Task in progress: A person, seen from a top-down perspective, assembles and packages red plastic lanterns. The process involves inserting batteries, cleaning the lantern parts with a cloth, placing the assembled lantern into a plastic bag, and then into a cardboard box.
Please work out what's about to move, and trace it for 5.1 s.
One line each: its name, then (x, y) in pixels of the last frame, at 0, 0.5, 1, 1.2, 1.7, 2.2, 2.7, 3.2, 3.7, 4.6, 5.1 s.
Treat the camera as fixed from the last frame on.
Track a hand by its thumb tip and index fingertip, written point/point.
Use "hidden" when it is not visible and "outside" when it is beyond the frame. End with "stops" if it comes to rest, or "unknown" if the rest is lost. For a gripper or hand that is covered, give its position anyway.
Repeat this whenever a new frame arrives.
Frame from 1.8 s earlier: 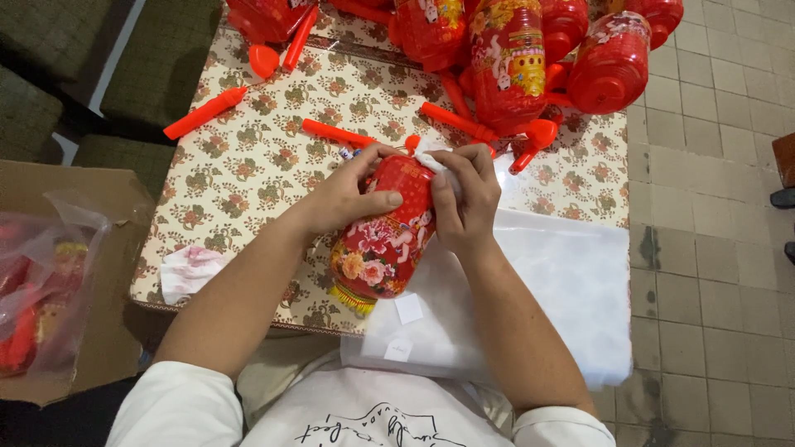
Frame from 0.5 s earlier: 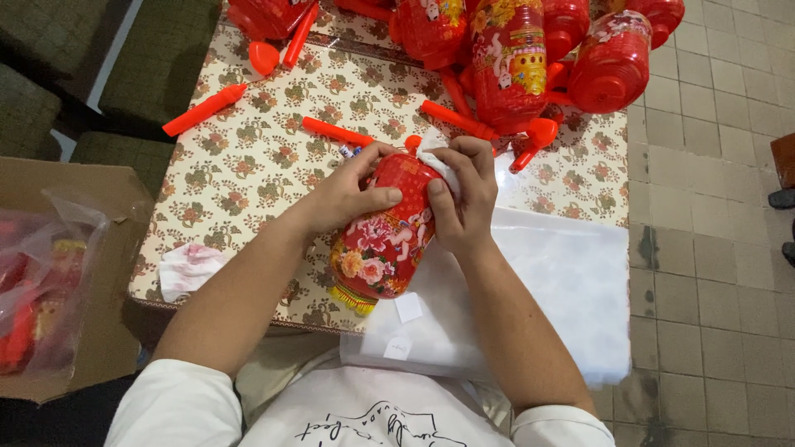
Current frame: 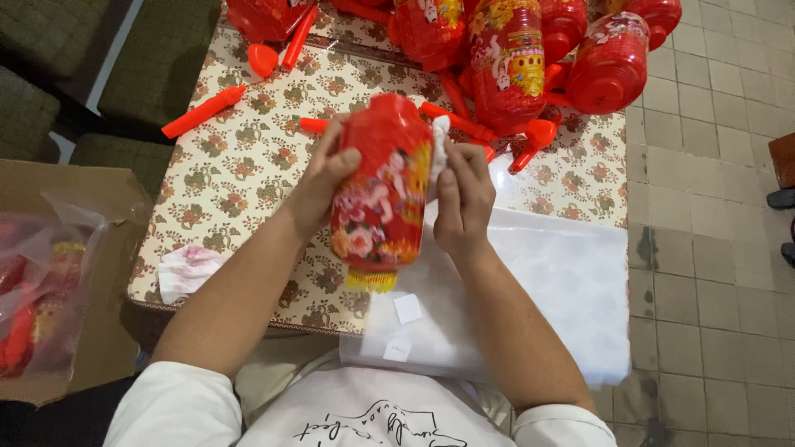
red decorated plastic lantern: (380, 189) (374, 207) (370, 210) (364, 217) (363, 219) (372, 216) (368, 209) (366, 236) (365, 226) (365, 211) (369, 214)
white wiping cloth: (440, 149) (428, 166) (417, 187) (431, 176) (413, 200) (419, 186) (412, 190) (427, 168) (430, 163) (423, 171) (429, 164)
left hand: (366, 157)/(380, 128) (377, 158)/(388, 130) (370, 159)/(378, 137) (355, 142)/(380, 144) (351, 139)/(382, 151) (376, 161)/(385, 149) (361, 135)/(383, 135) (375, 159)/(406, 171) (366, 148)/(392, 144) (344, 136)/(377, 144) (351, 135)/(383, 136)
right hand: (448, 176)/(436, 144) (432, 184)/(424, 159) (408, 209)/(413, 185) (423, 196)/(426, 178) (409, 221)/(408, 211) (413, 213)/(410, 195) (409, 216)/(406, 198) (444, 184)/(423, 166) (445, 182)/(426, 162) (423, 195)/(419, 173) (440, 179)/(431, 153)

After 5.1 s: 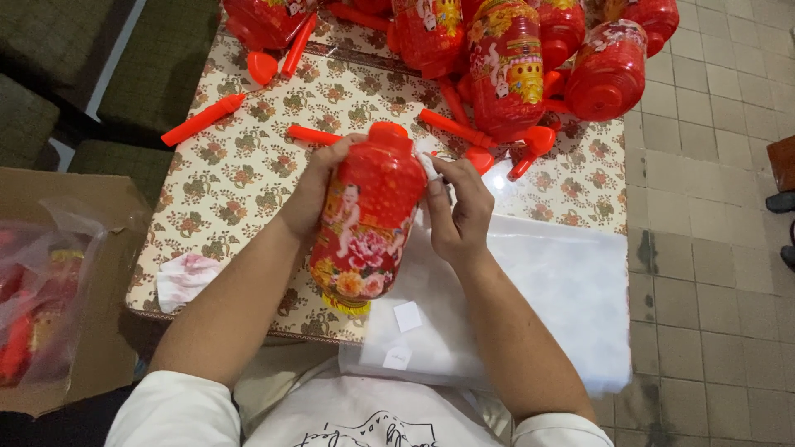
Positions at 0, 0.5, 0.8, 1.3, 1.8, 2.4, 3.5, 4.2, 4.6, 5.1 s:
red decorated plastic lantern: (368, 217) (362, 205) (372, 225) (368, 219) (354, 187) (371, 193) (373, 204) (369, 196) stops
white wiping cloth: (427, 168) (402, 198) (429, 156) (426, 154) (406, 193) (418, 177) (432, 154) (423, 170) (401, 207) (426, 185)
left hand: (350, 139)/(382, 140) (334, 132)/(368, 134) (364, 145)/(388, 145) (356, 138)/(385, 139) (311, 117)/(349, 130) (351, 138)/(389, 130) (370, 159)/(386, 139) (354, 146)/(366, 134) (347, 145)/(356, 124) (341, 168)/(361, 126)
right hand: (438, 182)/(429, 156) (409, 223)/(392, 199) (441, 180)/(428, 155) (440, 180)/(428, 152) (409, 217)/(400, 198) (427, 202)/(413, 184) (437, 179)/(435, 146) (427, 196)/(427, 177) (401, 227)/(391, 225) (418, 207)/(417, 198)

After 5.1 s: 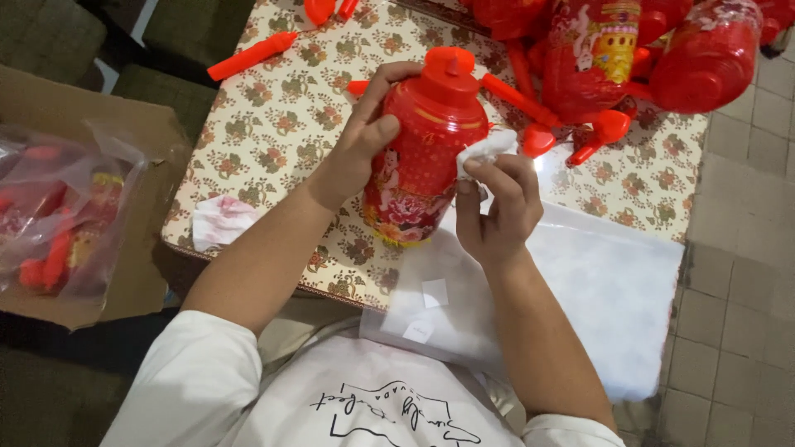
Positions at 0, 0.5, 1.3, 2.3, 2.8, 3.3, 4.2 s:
red decorated plastic lantern: (421, 151) (424, 152) (412, 174) (412, 191) (409, 206) (410, 208) (416, 205)
white wiping cloth: (484, 153) (492, 141) (493, 118) (471, 158) (461, 165) (461, 159) (471, 157)
left hand: (400, 120)/(426, 75) (409, 133)/(425, 77) (432, 137)/(441, 90) (396, 132)/(428, 137) (399, 152)/(431, 145) (400, 156)/(436, 148) (411, 148)/(451, 149)
right hand: (471, 176)/(473, 166) (482, 167)/(483, 156) (500, 144)/(493, 127) (472, 180)/(474, 175) (469, 190)/(458, 180) (475, 191)/(462, 167) (489, 178)/(473, 168)

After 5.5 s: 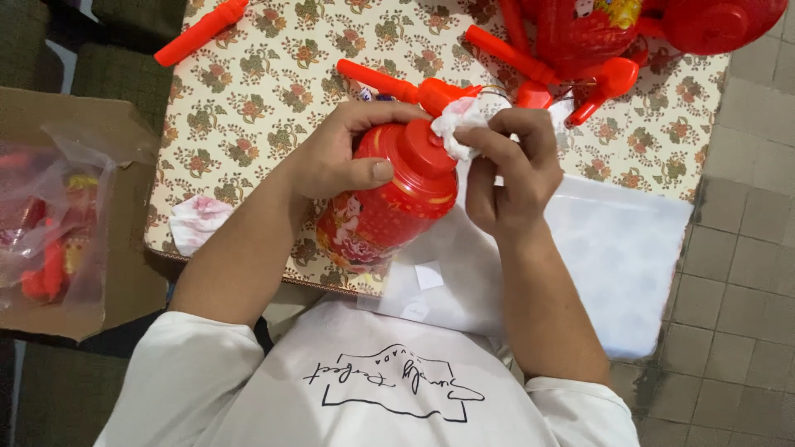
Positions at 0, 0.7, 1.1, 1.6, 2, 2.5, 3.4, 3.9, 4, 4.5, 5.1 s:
red decorated plastic lantern: (386, 195) (384, 193) (378, 202) (378, 201) (384, 192) (387, 177) (409, 128) (387, 79) (388, 78) (400, 84) (406, 113)
white wiping cloth: (458, 125) (457, 155) (429, 142) (436, 145) (448, 135) (456, 132) (474, 75) (452, 49) (446, 38) (464, 64) (459, 77)
left hand: (391, 173)/(433, 124) (391, 164)/(415, 126) (399, 179)/(420, 133) (399, 177)/(421, 136) (388, 153)/(410, 124) (375, 123)/(398, 104) (370, 102)/(398, 35) (333, 44)/outside (325, 48)/outside (373, 76)/(364, 1) (373, 102)/(384, 23)
right hand: (497, 142)/(455, 130) (492, 161)/(459, 153) (451, 185)/(425, 136) (452, 177)/(427, 141) (475, 159)/(455, 138) (474, 143)/(461, 133) (493, 111)/(475, 82) (427, 153)/(438, 89) (409, 160)/(444, 73) (446, 128)/(468, 88) (471, 125)/(461, 97)

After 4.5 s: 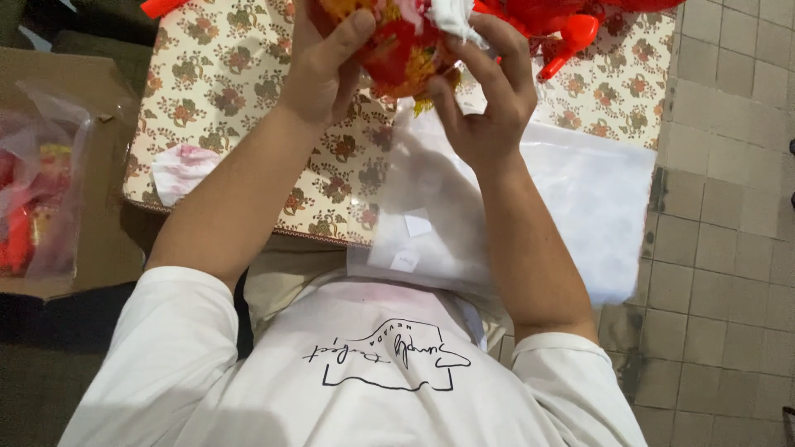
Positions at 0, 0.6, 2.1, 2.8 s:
red decorated plastic lantern: (395, 37) (402, 60) (372, 22) (377, 22)
white wiping cloth: (452, 16) (448, 26) (445, 30) (440, 54)
left hand: (372, 26)/outside (373, 44)/outside outside outside
right hand: (437, 77)/(456, 39) (460, 74)/(451, 43) (448, 97)/(448, 47) (441, 74)/(445, 63)

